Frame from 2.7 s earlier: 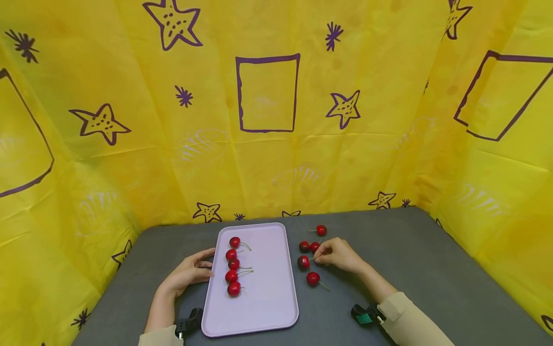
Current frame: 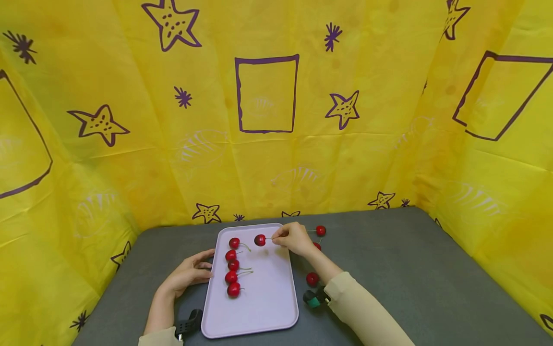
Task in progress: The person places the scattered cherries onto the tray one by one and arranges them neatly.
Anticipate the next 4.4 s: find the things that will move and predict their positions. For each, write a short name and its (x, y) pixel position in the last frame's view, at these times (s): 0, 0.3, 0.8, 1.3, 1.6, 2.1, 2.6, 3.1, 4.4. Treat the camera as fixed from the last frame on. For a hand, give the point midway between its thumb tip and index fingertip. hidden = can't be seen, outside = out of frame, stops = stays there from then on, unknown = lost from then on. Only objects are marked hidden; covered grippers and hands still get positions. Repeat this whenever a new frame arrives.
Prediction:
right hand: (269, 242) (264, 241) (261, 242) (263, 245) (263, 247) (264, 247) (264, 248) (263, 246) (276, 225)

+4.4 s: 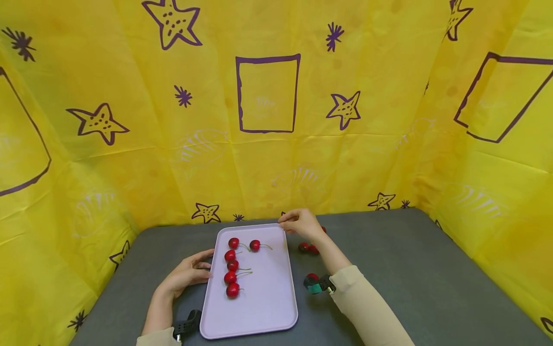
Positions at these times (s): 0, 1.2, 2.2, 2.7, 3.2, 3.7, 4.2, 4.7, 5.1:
red cherry with stem: (312, 277) (312, 277) (312, 277) (312, 277) (312, 281) (310, 278) (306, 279) (302, 273) (296, 268)
right hand: (276, 225) (313, 250) (321, 285) (321, 291) (320, 293) (319, 289) (316, 285) (313, 279) (305, 274)

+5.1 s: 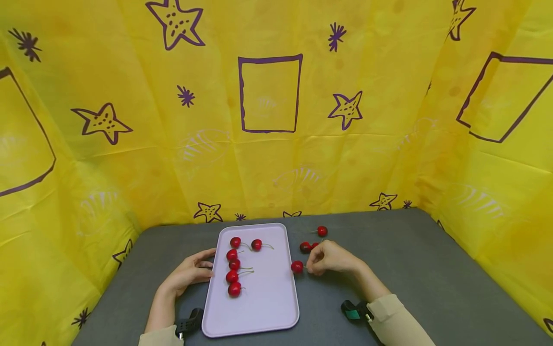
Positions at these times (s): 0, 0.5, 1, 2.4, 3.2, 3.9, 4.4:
red cherry with stem: (297, 267) (286, 258) (278, 256) (256, 247) (257, 251) (258, 254) (258, 255)
right hand: (307, 274) (294, 266) (286, 262) (262, 253) (264, 256) stops

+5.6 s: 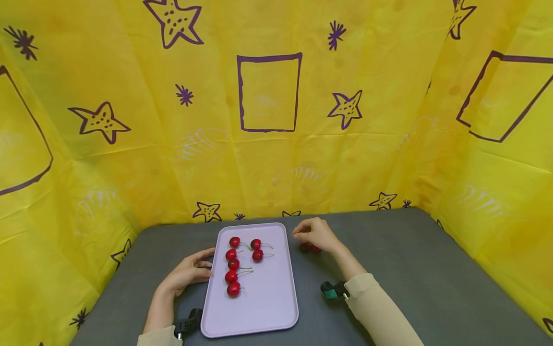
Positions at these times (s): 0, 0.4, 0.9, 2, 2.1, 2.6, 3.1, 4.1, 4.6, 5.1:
red cherry with stem: (314, 248) (314, 248) (314, 248) (322, 251) (320, 250) (315, 247) (315, 245) (306, 238) (295, 238) (280, 241)
right hand: (291, 237) (306, 236) (316, 240) (321, 247) (321, 247) (322, 250) (322, 251) (313, 245) (301, 244) (287, 246)

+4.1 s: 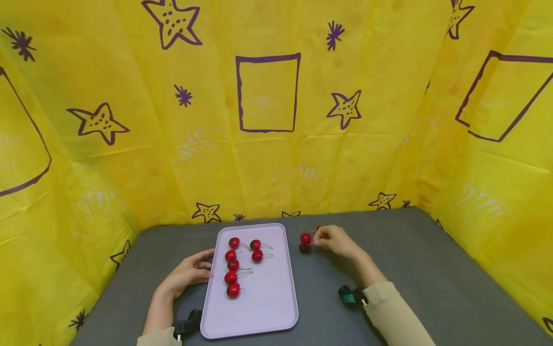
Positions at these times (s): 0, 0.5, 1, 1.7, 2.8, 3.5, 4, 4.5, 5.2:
red cherry with stem: (306, 238) (294, 239) (279, 241) (261, 252) (258, 265) stops
right hand: (313, 245) (300, 245) (287, 246) (267, 257) (264, 266) (265, 268) (265, 267) (269, 262) (285, 251)

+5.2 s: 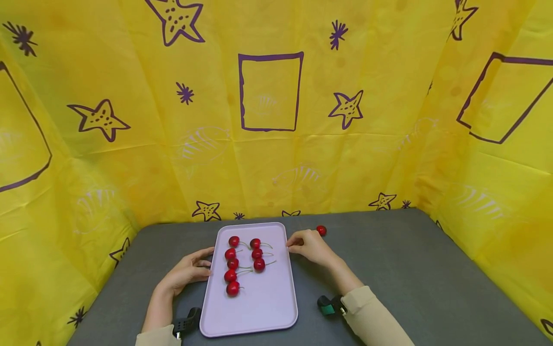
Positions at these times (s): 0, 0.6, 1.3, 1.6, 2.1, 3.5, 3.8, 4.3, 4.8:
right hand: (285, 250) (299, 242) (310, 239) (311, 242) (310, 245) stops

